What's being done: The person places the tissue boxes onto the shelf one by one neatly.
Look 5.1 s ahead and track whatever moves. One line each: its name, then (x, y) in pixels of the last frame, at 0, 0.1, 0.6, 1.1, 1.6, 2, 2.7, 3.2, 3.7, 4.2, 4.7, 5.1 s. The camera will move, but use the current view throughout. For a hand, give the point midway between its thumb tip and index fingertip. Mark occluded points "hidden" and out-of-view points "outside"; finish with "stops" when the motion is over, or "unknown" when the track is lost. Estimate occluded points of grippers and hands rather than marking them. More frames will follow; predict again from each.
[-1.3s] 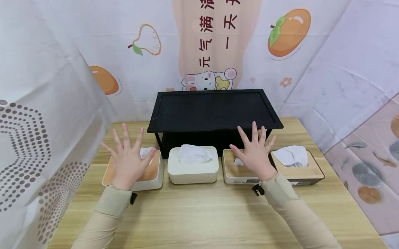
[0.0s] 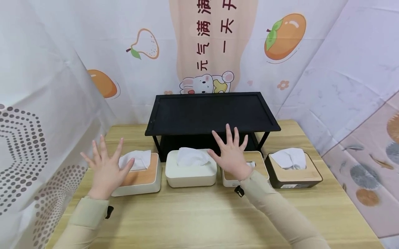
white tissue box with orange wooden lid: (135, 174) (135, 174) (135, 174) (135, 174) (135, 174) (132, 174) (131, 175) (127, 174) (121, 164) (132, 157) (139, 148) (150, 137)
left hand: (124, 150) (122, 152) (112, 162) (111, 171) (113, 174) (114, 177) (115, 181) (110, 181) (103, 176) (111, 169) (117, 162) (127, 150)

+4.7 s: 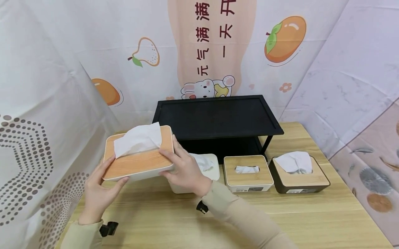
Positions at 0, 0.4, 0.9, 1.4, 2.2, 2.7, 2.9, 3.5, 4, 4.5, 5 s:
white tissue box with orange wooden lid: (139, 155) (150, 143) (158, 134) (166, 128) (179, 117) (179, 112) (180, 110) (181, 107) stops
left hand: (119, 168) (128, 157) (137, 145) (146, 135) (159, 116) (163, 111) (163, 109) (164, 105) (164, 105) (159, 106) (158, 118)
right hand: (157, 163) (168, 152) (176, 142) (183, 133) (192, 117) (193, 112) (193, 110) (193, 106) (192, 105) (196, 107) (199, 122)

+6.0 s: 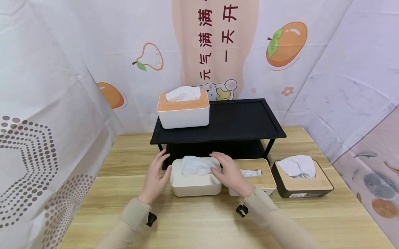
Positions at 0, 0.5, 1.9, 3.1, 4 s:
cream tissue box: (196, 177) (196, 177) (195, 177) (196, 177) (195, 167)
left hand: (168, 162) (172, 175) (180, 183) (180, 183) (179, 177)
right hand: (209, 163) (211, 173) (205, 183) (205, 182) (207, 174)

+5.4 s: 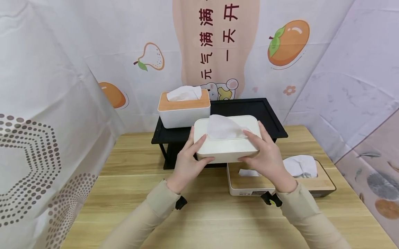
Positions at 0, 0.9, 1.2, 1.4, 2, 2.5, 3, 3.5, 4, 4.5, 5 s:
cream tissue box: (227, 140) (244, 130) (246, 125) (247, 123) (244, 115) (244, 111) (244, 109) stops
left hand: (208, 148) (226, 134) (229, 127) (230, 123) (230, 114) (230, 110) (230, 107) (231, 105) (232, 107) (230, 113) (226, 130)
right hand: (243, 147) (258, 136) (260, 130) (261, 126) (258, 115) (256, 111) (256, 108) (256, 107) (259, 108) (264, 112) (267, 127)

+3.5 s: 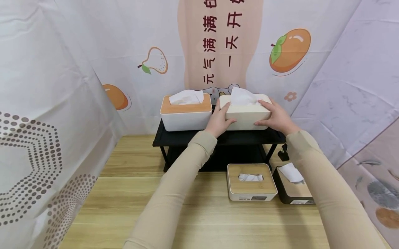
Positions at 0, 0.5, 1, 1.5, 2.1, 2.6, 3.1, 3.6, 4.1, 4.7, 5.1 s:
left hand: (233, 110) (233, 111) (231, 117) (228, 134) (227, 158) (226, 173) (232, 185) (238, 192) (243, 194) (241, 192) (239, 191)
right hand: (257, 112) (260, 113) (266, 117) (268, 132) (267, 154) (264, 171) (264, 180) (262, 189) (259, 192) stops

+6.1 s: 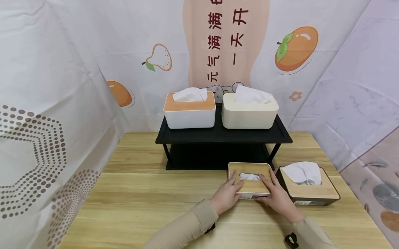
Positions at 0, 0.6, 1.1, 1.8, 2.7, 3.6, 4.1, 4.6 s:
small white tissue box with bamboo lid: (250, 181) (245, 180) (230, 174) (206, 172) (196, 167) (194, 160) stops
left hand: (242, 189) (238, 190) (223, 185) (197, 182) (187, 176) (184, 166) (182, 172) (186, 180)
right hand: (260, 188) (255, 187) (239, 181) (214, 179) (203, 173) (202, 165) (205, 173) (201, 180)

